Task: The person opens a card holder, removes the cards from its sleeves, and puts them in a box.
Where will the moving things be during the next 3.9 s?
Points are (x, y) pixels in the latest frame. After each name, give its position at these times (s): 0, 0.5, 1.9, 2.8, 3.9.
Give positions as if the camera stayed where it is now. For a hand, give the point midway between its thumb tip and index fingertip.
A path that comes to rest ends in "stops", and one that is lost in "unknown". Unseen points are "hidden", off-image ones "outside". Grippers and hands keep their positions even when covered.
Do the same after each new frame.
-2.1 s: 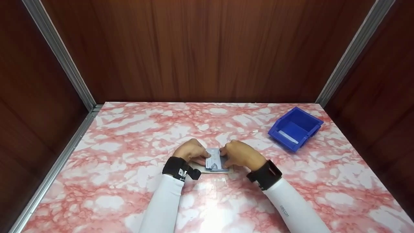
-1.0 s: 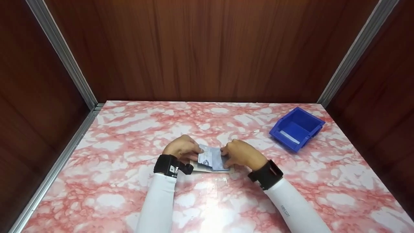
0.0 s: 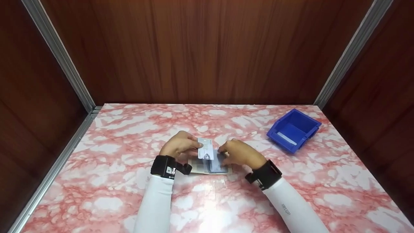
white printed card: (206, 149) (214, 146) (224, 135) (288, 109) (283, 131)
left hand: (204, 144) (212, 139) (217, 132) (214, 133) (213, 135)
right hand: (222, 156) (223, 137) (229, 129) (296, 107) (291, 126)

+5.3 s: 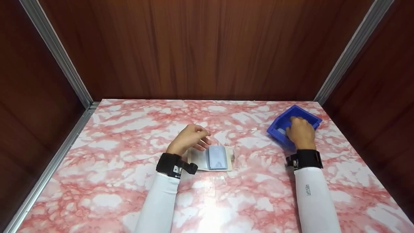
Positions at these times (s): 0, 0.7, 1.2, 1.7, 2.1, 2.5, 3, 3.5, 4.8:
left hand: (212, 132) (213, 131) (212, 143) (207, 149) (207, 148) (208, 148) (207, 147) (206, 146) (197, 139)
right hand: (293, 122) (251, 120) (230, 142) (223, 153) (224, 151) (223, 148) (223, 147) (226, 143) (204, 163)

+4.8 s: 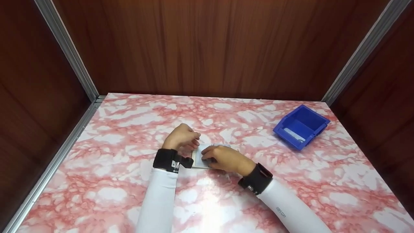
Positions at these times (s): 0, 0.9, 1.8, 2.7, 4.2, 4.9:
white printed card: (223, 159) (223, 159) (221, 155) (220, 155) (220, 155) (217, 154)
left hand: (202, 136) (212, 143) (215, 150) (216, 151) (215, 150) (212, 150)
right hand: (209, 160) (231, 154) (229, 155) stops

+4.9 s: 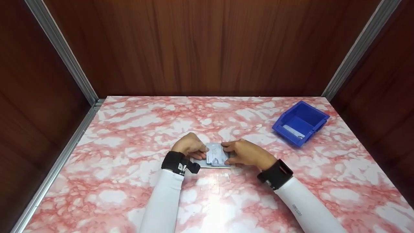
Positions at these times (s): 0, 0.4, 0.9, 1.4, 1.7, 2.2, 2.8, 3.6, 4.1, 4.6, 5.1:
white printed card: (215, 153) (217, 154) (217, 154) (215, 154) (216, 153) (213, 153) (206, 151) (208, 146) (215, 139) (220, 135) (224, 135)
left hand: (210, 149) (213, 150) (214, 150) (212, 149) (213, 147) (211, 147) (205, 145) (206, 139) (212, 133) (217, 128) (221, 128)
right hand: (227, 155) (225, 152) (225, 153) (225, 153) (225, 154) (225, 154) (225, 154) (225, 154) (225, 155) (234, 129) (233, 127)

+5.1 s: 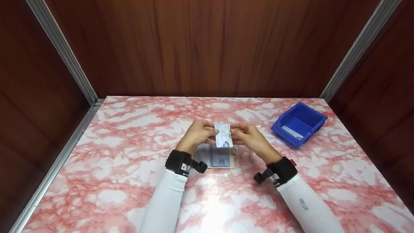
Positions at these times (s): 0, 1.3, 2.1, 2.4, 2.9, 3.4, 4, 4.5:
white printed card: (223, 135) (289, 107) (291, 126) (289, 126) (292, 130) stops
left hand: (221, 128) (221, 127) (216, 137) (215, 139) (214, 138) (214, 143) (210, 148) (211, 149)
right hand: (232, 127) (298, 102) (301, 118) (299, 119) (303, 115) (263, 116) (226, 151) (228, 144)

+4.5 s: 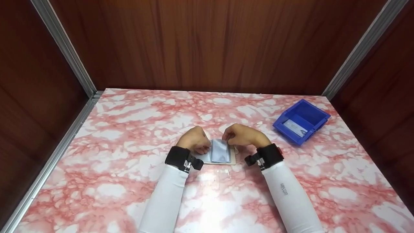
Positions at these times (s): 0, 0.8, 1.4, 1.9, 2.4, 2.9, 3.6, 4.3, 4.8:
left hand: (212, 144) (204, 137) (199, 133) (200, 133) (209, 135) (215, 148) stops
right hand: (230, 140) (227, 140) (208, 149) (207, 150) (223, 141) (228, 150) stops

